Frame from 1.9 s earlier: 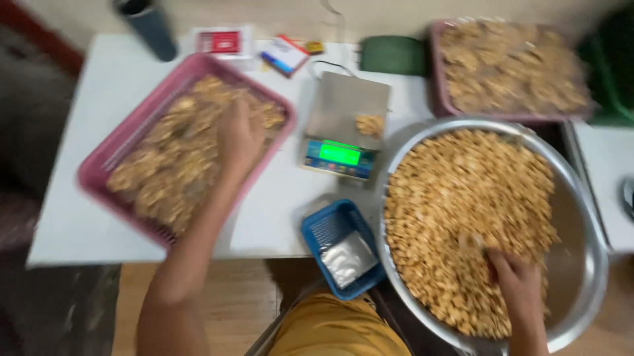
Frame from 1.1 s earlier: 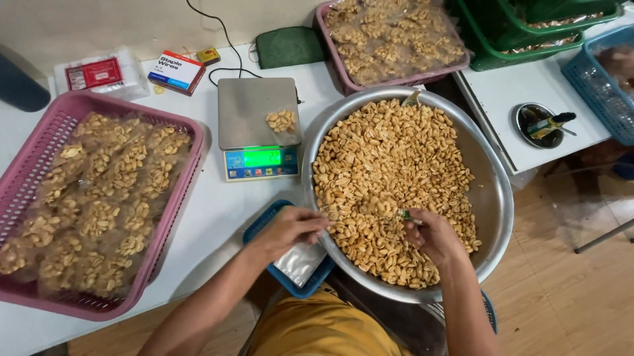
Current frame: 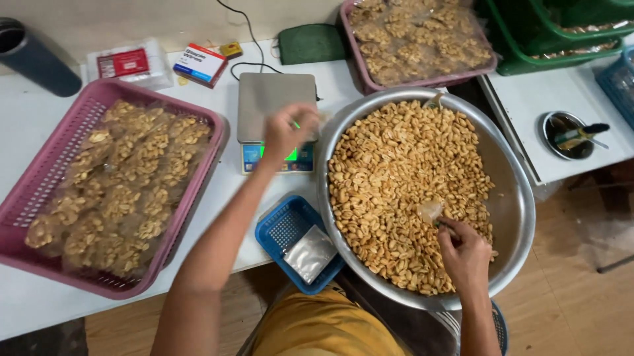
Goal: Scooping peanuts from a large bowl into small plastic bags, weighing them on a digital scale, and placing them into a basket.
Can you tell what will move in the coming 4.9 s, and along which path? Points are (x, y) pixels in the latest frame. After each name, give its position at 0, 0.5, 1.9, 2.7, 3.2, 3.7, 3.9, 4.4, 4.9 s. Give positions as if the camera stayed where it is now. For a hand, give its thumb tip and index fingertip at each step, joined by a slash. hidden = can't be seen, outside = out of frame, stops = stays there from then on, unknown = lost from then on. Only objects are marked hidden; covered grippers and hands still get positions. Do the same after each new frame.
small clear scoop with green handle: (431, 213) (423, 218) (425, 224) (435, 232) (412, 225) (418, 210) (427, 209) (436, 210) (429, 224)
small plastic peanut bag: (311, 119) (263, 109) stops
small plastic peanut bag: hidden hidden hidden hidden (352, 221) (400, 221) (408, 223) (407, 223) (305, 114)
left hand: (315, 115)/(316, 113) (300, 109)/(302, 108) (262, 212)/(262, 210) (308, 244)/(303, 242) (356, 227)/(353, 227) (395, 233)/(401, 219) (400, 242)/(410, 225) (407, 236)/(412, 211) (322, 113)/(319, 118)
right hand: (445, 230)/(439, 220) (438, 234)/(431, 225) (436, 243)/(431, 232) (434, 245)/(434, 244) (433, 228)/(425, 232) (438, 233)/(432, 222) (451, 233)/(443, 221) (461, 231)/(454, 219) (449, 239)/(440, 228)

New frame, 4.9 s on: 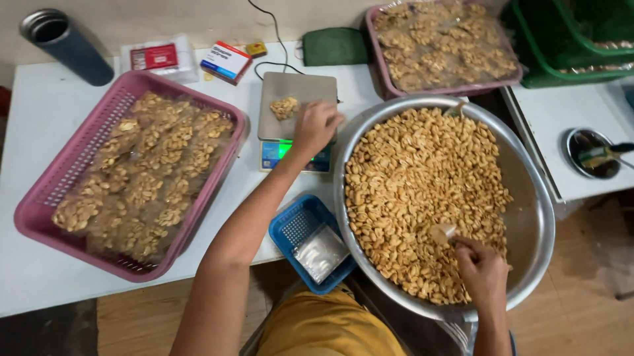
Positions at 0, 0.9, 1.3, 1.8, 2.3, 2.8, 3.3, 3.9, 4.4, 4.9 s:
small clear scoop with green handle: (444, 233) (447, 238) (457, 232) (419, 231) (424, 215) (458, 218) (431, 228) (445, 233) (465, 229) (420, 229)
small plastic peanut bag: (283, 108) (151, 223) hidden hidden hidden hidden hidden hidden hidden hidden
small plastic peanut bag: (327, 117) (327, 118) (327, 118) (327, 118) (327, 118) (327, 118) (327, 118) (160, 180) hidden hidden
small plastic peanut bag: hidden hidden hidden (350, 209) (399, 233) (395, 208) (290, 110) stops
left hand: (343, 117)/(340, 121) (195, 209)/(173, 205) (317, 238)/(313, 237) (357, 222)/(353, 225) (403, 242)/(409, 222) (406, 204)/(407, 205) (316, 137)/(332, 124) (178, 173)/(178, 170) (317, 237)/(312, 233) (352, 218)/(353, 219)
right hand: (464, 250)/(455, 239) (456, 254)/(454, 247) (451, 246)/(452, 251) (443, 239)/(433, 241) (440, 240)/(435, 229) (469, 241)/(467, 228) (444, 245)/(440, 235) (460, 250)/(455, 241) (463, 235)/(467, 238) (446, 237)/(435, 242)

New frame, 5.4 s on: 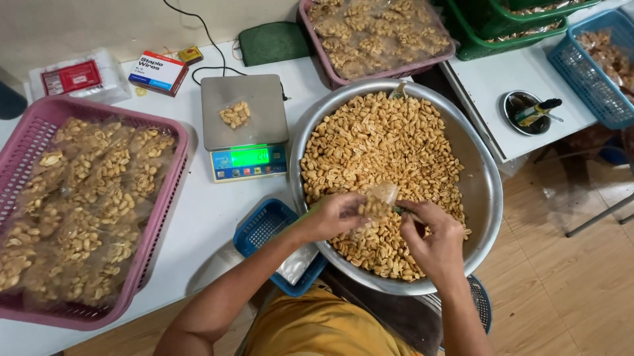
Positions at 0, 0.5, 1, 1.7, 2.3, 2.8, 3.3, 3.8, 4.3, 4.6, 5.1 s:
small clear scoop with green handle: (383, 197) (404, 195) (411, 204) (389, 214) (397, 216) (403, 219) (413, 194) (383, 216) (384, 198) (396, 195) (409, 196)
small plastic peanut bag: (235, 115) (235, 115) (235, 115) (297, 173) (377, 240) (90, 214) hidden hidden hidden hidden hidden
small plastic peanut bag: (369, 212) (378, 211) (274, 115) stops
small plastic peanut bag: hidden hidden hidden hidden hidden hidden hidden (288, 225) (356, 217) (376, 214) (382, 219)
left hand: (367, 222)/(371, 206) (375, 225)/(380, 204) (283, 110)/(275, 121) (292, 170)/(303, 166) (374, 218)/(379, 225) (121, 226)/(112, 201) (282, 237)/(271, 215) (283, 223)/(287, 217) (369, 220)/(363, 208) (374, 229)/(378, 211) (382, 230)/(390, 208)
right hand: (405, 215)/(398, 205) (434, 210)/(421, 200) (423, 218)/(419, 210) (406, 224)/(401, 218) (409, 227)/(406, 219) (422, 230)/(415, 220) (424, 206)/(427, 204) (402, 215)/(396, 221) (411, 214)/(401, 204) (419, 216)/(410, 204) (436, 209)/(427, 200)

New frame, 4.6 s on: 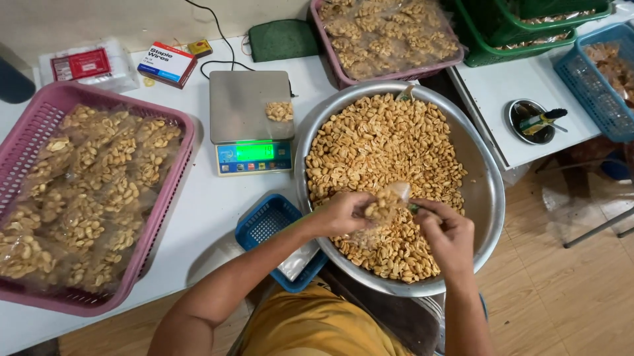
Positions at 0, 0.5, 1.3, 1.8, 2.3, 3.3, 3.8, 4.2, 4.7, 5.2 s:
small clear scoop with green handle: (398, 195) (411, 196) (420, 212) (394, 213) (400, 218) (398, 213) (390, 211) (383, 212) (381, 200) (403, 208)
small plastic peanut bag: (279, 111) (279, 111) (279, 111) (286, 120) (369, 219) hidden hidden hidden hidden hidden
small plastic peanut bag: (377, 214) (383, 218) (268, 100) (235, 105) stops
small plastic peanut bag: hidden hidden hidden hidden hidden hidden hidden (324, 205) (368, 213) (334, 153)
left hand: (375, 228)/(379, 210) (382, 230)/(392, 208) (277, 101)/(278, 95) (278, 105)/(279, 107) (366, 227)/(376, 204) (213, 209)/(191, 186) (282, 232)/(278, 234) (330, 213)/(328, 214) (367, 225)/(371, 204) (342, 153)/(341, 155)
right hand: (421, 216)/(412, 204) (438, 211)/(429, 201) (434, 226)/(428, 217) (415, 224)/(407, 218) (421, 231)/(411, 224) (416, 219)/(412, 215) (402, 217)/(395, 217) (408, 216)/(400, 217) (397, 221)/(390, 212) (408, 222)/(408, 214)

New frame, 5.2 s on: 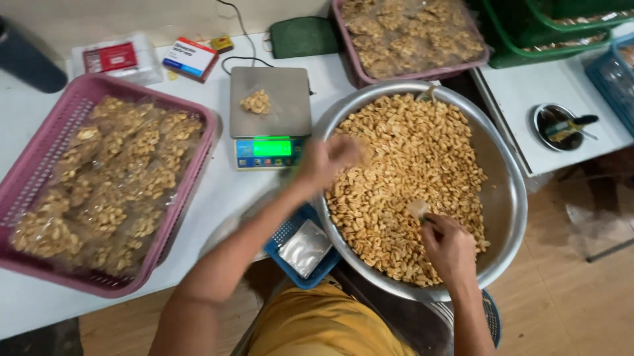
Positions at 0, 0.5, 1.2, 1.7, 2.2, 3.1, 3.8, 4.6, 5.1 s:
small clear scoop with green handle: (419, 211) (414, 214) (437, 191) (398, 218) (406, 200) (437, 190) (395, 210) (438, 197) (439, 197)
small plastic peanut bag: (256, 102) (257, 100) (190, 121) stops
small plastic peanut bag: (353, 152) (293, 101) (293, 101) (293, 101) (293, 101) (293, 101) (293, 101) (395, 224) (391, 213)
small plastic peanut bag: hidden hidden hidden (293, 206) (374, 213) (384, 210) (250, 100) stops
left hand: (360, 152)/(359, 154) (251, 106)/(252, 101) (293, 207)/(287, 201) (293, 205)/(298, 200) (385, 219)/(380, 207) (388, 203)/(392, 202) (289, 108)/(287, 109) (384, 239)/(403, 207) (393, 219)/(397, 207)
right hand: (424, 225)/(424, 217) (425, 228)/(422, 220) (442, 200)/(446, 201) (415, 217)/(409, 221) (436, 216)/(427, 206) (449, 215)/(446, 202) (413, 224)/(404, 217) (458, 215)/(452, 203) (467, 214)/(459, 207)

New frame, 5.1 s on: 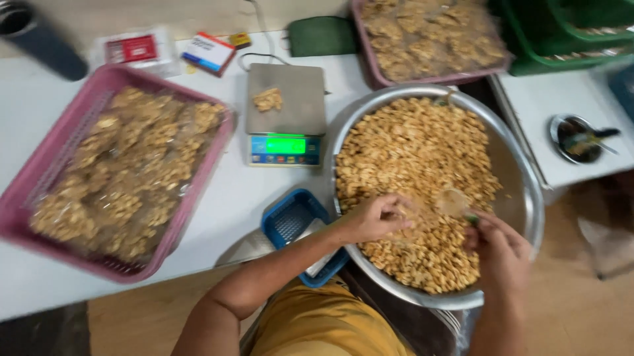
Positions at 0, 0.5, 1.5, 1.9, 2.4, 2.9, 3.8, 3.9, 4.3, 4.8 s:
small clear scoop with green handle: (454, 204) (442, 221) (417, 210) (424, 199) (440, 202) (452, 206) (420, 222) (422, 222) (425, 226) (431, 217)
small plastic peanut bag: (404, 218) (178, 136) hidden hidden hidden hidden hidden hidden hidden hidden
small plastic peanut bag: (267, 100) (267, 100) (267, 100) (267, 100) (267, 100) (267, 100) (340, 180) (367, 211) (395, 258) (192, 116)
small plastic peanut bag: hidden hidden (356, 206) (401, 212) (414, 215) (383, 151) (306, 109) stops
left hand: (407, 223)/(411, 212) (215, 134)/(197, 130) (362, 214)/(359, 216) (407, 222)/(405, 203) (405, 231)/(418, 211) (387, 150)/(388, 153) (337, 171)/(346, 172) (369, 198)/(374, 203) (392, 226)/(398, 247) (230, 135)/(215, 106)
right hand: (482, 223)/(474, 215) (461, 234)/(457, 227) (442, 219)/(432, 218) (441, 223)/(436, 209) (466, 224)/(459, 209) (471, 223)/(463, 216) (442, 236)/(433, 228) (444, 237)/(434, 228) (445, 240)/(436, 230) (448, 230)/(440, 225)

